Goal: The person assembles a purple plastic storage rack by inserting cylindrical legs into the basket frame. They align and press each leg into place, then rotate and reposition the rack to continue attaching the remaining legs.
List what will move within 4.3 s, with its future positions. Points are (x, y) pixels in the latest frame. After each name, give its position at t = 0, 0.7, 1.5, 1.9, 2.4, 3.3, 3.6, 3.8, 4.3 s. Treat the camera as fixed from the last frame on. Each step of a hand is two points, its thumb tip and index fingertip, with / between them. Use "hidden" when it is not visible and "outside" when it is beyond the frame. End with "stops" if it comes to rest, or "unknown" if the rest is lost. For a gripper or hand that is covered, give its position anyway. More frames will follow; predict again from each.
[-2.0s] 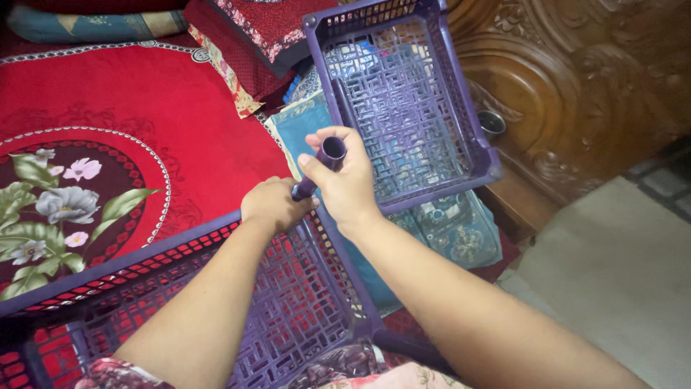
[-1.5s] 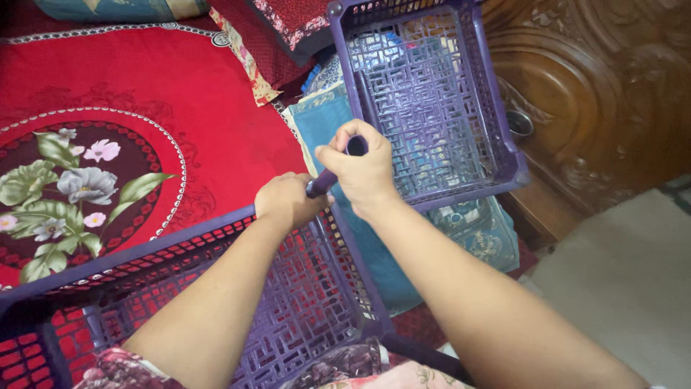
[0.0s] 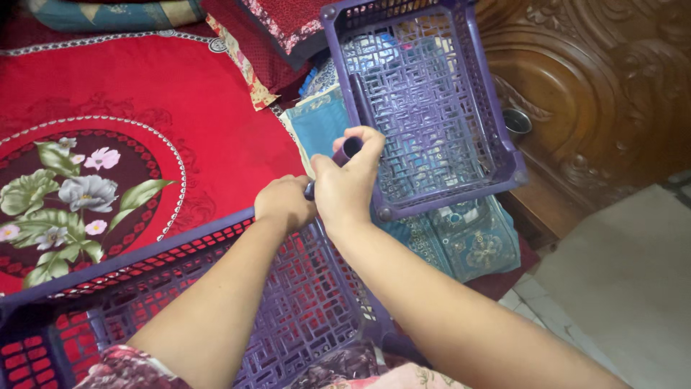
purple cylindrical leg: (333, 165) (326, 174) (332, 173) (331, 172) (326, 174) (321, 172) (331, 181) (329, 182) (335, 185)
right hand: (321, 159)/(349, 133) (325, 162)/(343, 149) (336, 151)/(346, 146) (335, 153)/(343, 145) (321, 143)/(338, 141) (307, 174)/(307, 142) (337, 187)/(336, 165) (338, 187)/(339, 171) (353, 190)/(353, 172)

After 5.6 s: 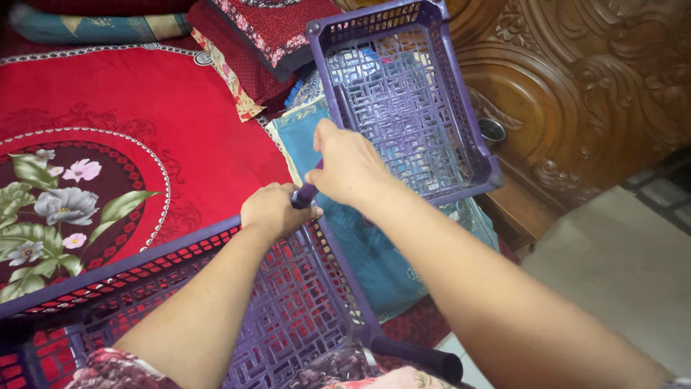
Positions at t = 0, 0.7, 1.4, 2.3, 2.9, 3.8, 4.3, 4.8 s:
purple cylindrical leg: (311, 186) (311, 184) (307, 190) (312, 181) (306, 184) (321, 174) (329, 176) (326, 171)
left hand: (321, 213)/(298, 198) (319, 213)/(299, 200) (320, 213)/(295, 199) (320, 212)/(297, 198) (318, 212)/(295, 199) (316, 208)/(308, 192) (356, 172)/(333, 181) (340, 200)/(328, 190)
right hand: (309, 176)/(322, 147) (316, 176)/(322, 158) (311, 190)/(331, 172) (313, 179)/(331, 156) (303, 146)/(320, 150) (318, 281)/(334, 250) (337, 282)/(344, 259) (335, 280)/(343, 257)

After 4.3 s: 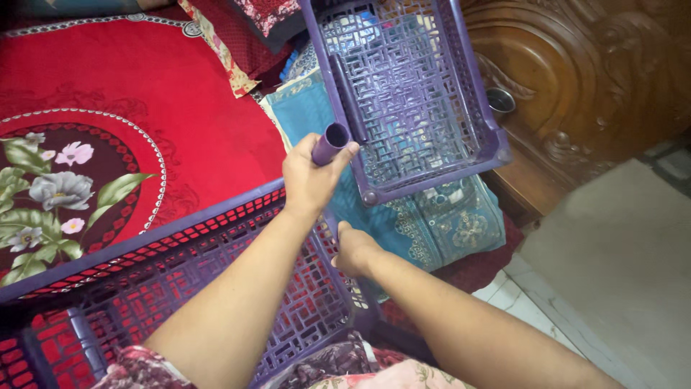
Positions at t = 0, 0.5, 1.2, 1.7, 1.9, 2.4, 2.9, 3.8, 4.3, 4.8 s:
purple plastic basket rack: (194, 297) (206, 291) (195, 293) (194, 296) (194, 289) (202, 289) stops
left hand: (353, 148)/(330, 159) (337, 178)/(325, 167) (351, 145)/(336, 154) (350, 152)/(333, 149) (350, 135)/(332, 142) (347, 174)/(328, 161) (348, 152)/(334, 138) (354, 155)/(340, 141) (354, 140)/(340, 146) (350, 164)/(345, 159)

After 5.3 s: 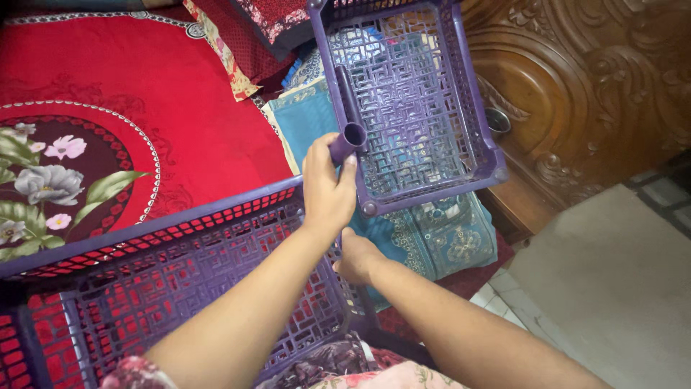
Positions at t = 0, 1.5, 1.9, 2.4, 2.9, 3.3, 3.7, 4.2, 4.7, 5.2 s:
purple plastic basket rack: (194, 292) (192, 287) (190, 291) (194, 288) (196, 289) (193, 294) (200, 285) (200, 288) (197, 292) (183, 282)
purple cylindrical leg: (340, 149) (342, 149) (332, 143) (340, 141) (340, 143) (338, 139) (348, 136) (341, 138) (306, 133) (293, 132)
purple cylindrical leg: (402, 347) (402, 347) (402, 347) (402, 347) (402, 347) (402, 347) (402, 347) (402, 347) (402, 347) (369, 264)
left hand: (352, 157)/(336, 136) (374, 152)/(362, 149) (378, 152)/(357, 151) (364, 128)/(347, 137) (363, 152)/(347, 157) (369, 155)/(351, 153) (367, 136)/(350, 150) (357, 162)/(343, 159) (325, 131)/(313, 125) (314, 211)/(304, 184)
right hand: (336, 267)/(349, 245) (336, 265)/(349, 241) (334, 264)/(343, 240) (337, 266)/(348, 241) (335, 267)/(342, 242) (335, 268)/(345, 243) (337, 266)/(347, 245) (336, 267)/(346, 245) (349, 216)/(345, 206) (356, 225)/(352, 224)

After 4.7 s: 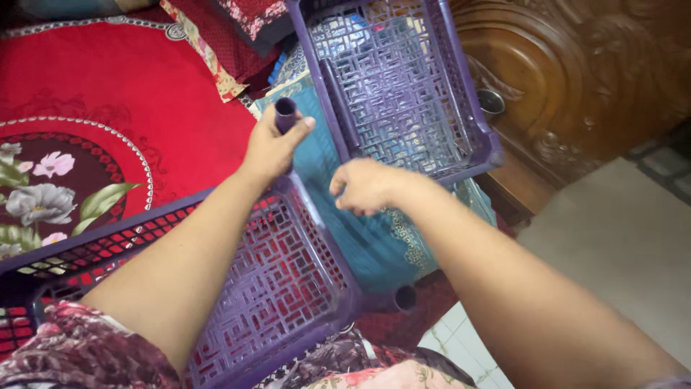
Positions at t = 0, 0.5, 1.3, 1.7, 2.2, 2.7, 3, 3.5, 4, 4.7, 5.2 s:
purple plastic basket rack: (194, 294) (176, 286) (177, 279) (184, 278) (182, 276) (182, 271) (185, 271) (172, 286) (181, 271) (184, 269) (184, 266)
purple cylindrical leg: (285, 128) (272, 121) stops
purple cylindrical leg: (383, 301) (357, 255) (359, 251) (360, 235) (358, 243) (357, 243) (356, 238) (346, 241) (349, 234) stops
left hand: (311, 123)/(298, 117) (307, 204)/(296, 178) (319, 296)/(326, 262) (316, 294)/(327, 261) (317, 292)/(327, 261) (320, 288)/(330, 263) (352, 280)/(325, 226) (361, 269)/(349, 257) (357, 261)/(350, 252) (356, 261)/(349, 252) (353, 271)/(349, 251)
right hand: (341, 207)/(337, 197) (346, 217)/(343, 215) (333, 222)/(352, 216) (344, 206)/(362, 187) (340, 205)/(357, 203) (344, 219)/(358, 205) (339, 224)/(347, 201) (382, 114)/(386, 159) (358, 125)/(371, 165) (345, 140)/(363, 177) (344, 128)/(349, 166)

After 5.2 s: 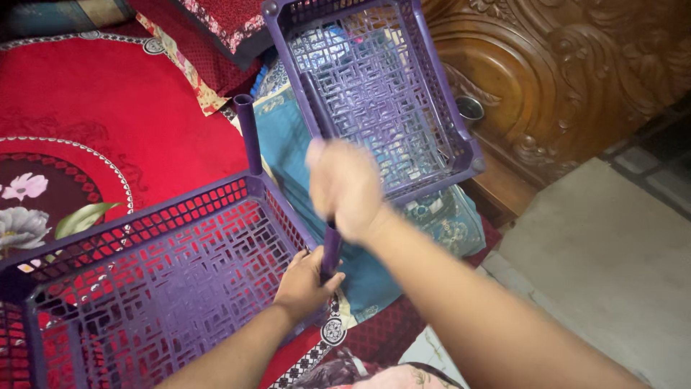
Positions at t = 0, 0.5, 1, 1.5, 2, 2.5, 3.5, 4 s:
purple cylindrical leg: (249, 135) (249, 135) (249, 135) (249, 135) (246, 122) (250, 132) (261, 138) (265, 135)
left hand: (340, 283)/(336, 263) (339, 289)/(336, 262) (336, 291)/(336, 260) (303, 269)/(316, 235) (264, 128)/(242, 109) (271, 139)/(252, 119) (281, 146)/(260, 128) (278, 139)/(263, 117)
right hand: (320, 144)/(326, 180) (318, 128)/(337, 170) (317, 134)/(337, 170) (303, 169)/(330, 197) (304, 175)/(331, 203) (255, 54)/(275, 93) (248, 70)/(266, 94) (335, 85)/(338, 102)

